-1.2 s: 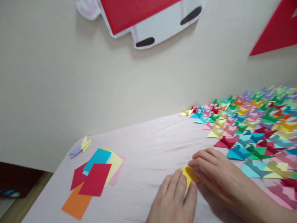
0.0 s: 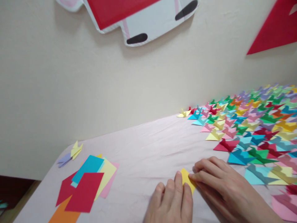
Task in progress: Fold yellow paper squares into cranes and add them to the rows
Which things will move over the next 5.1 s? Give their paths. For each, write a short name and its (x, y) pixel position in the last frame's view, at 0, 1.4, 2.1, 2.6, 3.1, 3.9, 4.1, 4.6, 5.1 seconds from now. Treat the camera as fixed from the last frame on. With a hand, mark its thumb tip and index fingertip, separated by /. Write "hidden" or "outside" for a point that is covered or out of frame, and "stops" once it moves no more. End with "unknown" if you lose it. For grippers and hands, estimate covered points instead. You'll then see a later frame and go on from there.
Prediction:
left hand: (187, 198)/(185, 186) outside/(188, 192) (190, 202)/(187, 194) (190, 204)/(190, 194) (190, 202)/(190, 194) (195, 206)/(190, 194) (193, 207)/(188, 199) (191, 204)/(189, 197) (192, 206)/(188, 200)
right hand: (196, 180)/(190, 185) (196, 179)/(193, 187) (192, 177)/(193, 186) (192, 177)/(194, 187) (194, 178)/(191, 181) (194, 175)/(188, 179) (196, 174)/(188, 177) (195, 186)/(187, 176) (198, 177)/(189, 174)

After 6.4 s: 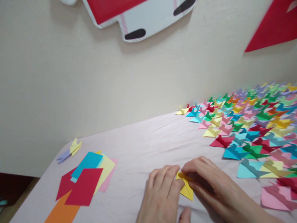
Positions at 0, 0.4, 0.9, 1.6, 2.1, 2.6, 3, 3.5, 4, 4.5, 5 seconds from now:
yellow folded origami paper: (186, 185) (180, 187) (179, 185) (179, 187) stops
left hand: (186, 200)/(183, 186) (176, 196)/(180, 183) (175, 193)/(177, 192) (170, 187)/(172, 192) (170, 187)/(173, 191) (169, 188)/(174, 188) (170, 191)/(174, 190) (167, 192)/(173, 187) (166, 194)/(173, 188) (171, 194)/(173, 188) (168, 197)/(173, 186)
right hand: (191, 178)/(183, 180) (191, 186)/(188, 192) (191, 183)/(187, 195) (186, 183)/(187, 193) (186, 181)/(187, 191) (190, 185)/(185, 196) (190, 188)/(188, 202) (190, 194)/(187, 203) (187, 198)/(187, 206) (195, 193)/(191, 209) (194, 191)/(190, 208)

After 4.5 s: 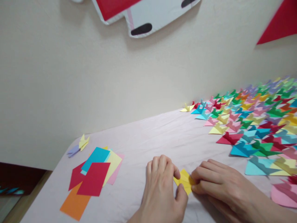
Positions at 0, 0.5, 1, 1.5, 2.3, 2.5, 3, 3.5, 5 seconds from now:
yellow folded origami paper: (185, 181) (185, 182) (183, 180) (185, 182) (186, 183) (186, 184) (189, 184) (190, 192) (185, 188)
left hand: (177, 188)/(180, 182) (175, 191)/(179, 180) (171, 192)/(179, 180) (173, 190)/(180, 181) (176, 189)/(183, 178) (176, 191)/(183, 180) (175, 187)/(186, 184) (173, 199)/(192, 195) (189, 215)/(194, 200)
right hand: (202, 188)/(198, 202) (201, 186)/(197, 201) (198, 193)/(189, 200) (200, 188)/(202, 203) (201, 186)/(203, 202) (203, 185)/(206, 202) (194, 193)/(193, 191) (198, 188)/(194, 197) (189, 180)/(192, 188)

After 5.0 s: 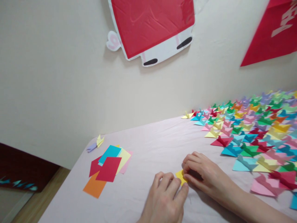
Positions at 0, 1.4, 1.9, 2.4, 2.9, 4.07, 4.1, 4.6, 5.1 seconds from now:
yellow folded origami paper: (181, 177) (183, 177) (183, 176) (183, 176) (183, 176) (186, 187) (186, 188) (185, 188) (183, 183)
left hand: (183, 196)/(188, 185) (183, 197)/(184, 191) (183, 200)/(185, 192) (182, 198)/(186, 192) (181, 199)/(186, 191) (187, 195)/(192, 181) (188, 194)/(192, 182) (188, 202)/(187, 194) (181, 187)/(183, 194)
right hand: (185, 172)/(187, 178) (193, 177)/(183, 173) (193, 177)/(183, 170) (196, 177)/(183, 169) (193, 179)/(183, 170) (194, 187)/(190, 190) (194, 187)/(188, 189) (192, 182)/(189, 191) (192, 188)/(192, 193)

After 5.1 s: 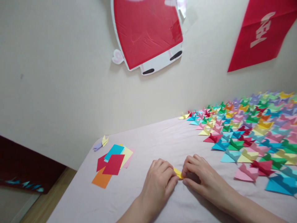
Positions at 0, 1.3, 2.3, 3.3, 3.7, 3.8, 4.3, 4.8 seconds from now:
left hand: (176, 176)/(177, 182) (173, 173)/(176, 178) (173, 172)/(175, 177) (172, 173)/(175, 177) (170, 176)/(175, 174) (170, 176)/(175, 173) (171, 178)/(176, 174) (170, 180)/(176, 173)
right hand: (185, 178)/(185, 181) (185, 173)/(184, 176) (184, 172)/(183, 177) (185, 173)/(182, 176) (188, 174)/(183, 177) (189, 175)/(183, 176) (181, 174)/(180, 175) (191, 176)/(180, 175)

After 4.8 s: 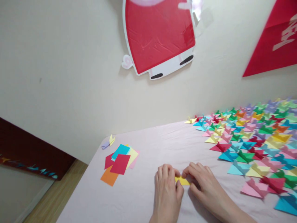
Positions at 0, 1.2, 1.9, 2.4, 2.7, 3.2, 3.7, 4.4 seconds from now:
yellow folded origami paper: (182, 181) (181, 179) (180, 179) (182, 179) (184, 179) (179, 179) (179, 175) (181, 176)
left hand: (174, 184)/(180, 179) (174, 185)/(181, 178) (173, 187)/(180, 179) (178, 179)/(179, 182) (177, 177)/(178, 180) (174, 172)/(172, 173) (177, 177)/(178, 178) (177, 173)/(180, 175)
right hand: (195, 183)/(184, 181) (184, 179)/(183, 180) (185, 178)/(184, 180) (183, 176)/(184, 181) (187, 175)/(189, 180) (183, 181)/(179, 184) (184, 175)/(183, 177) (184, 174)/(180, 173)

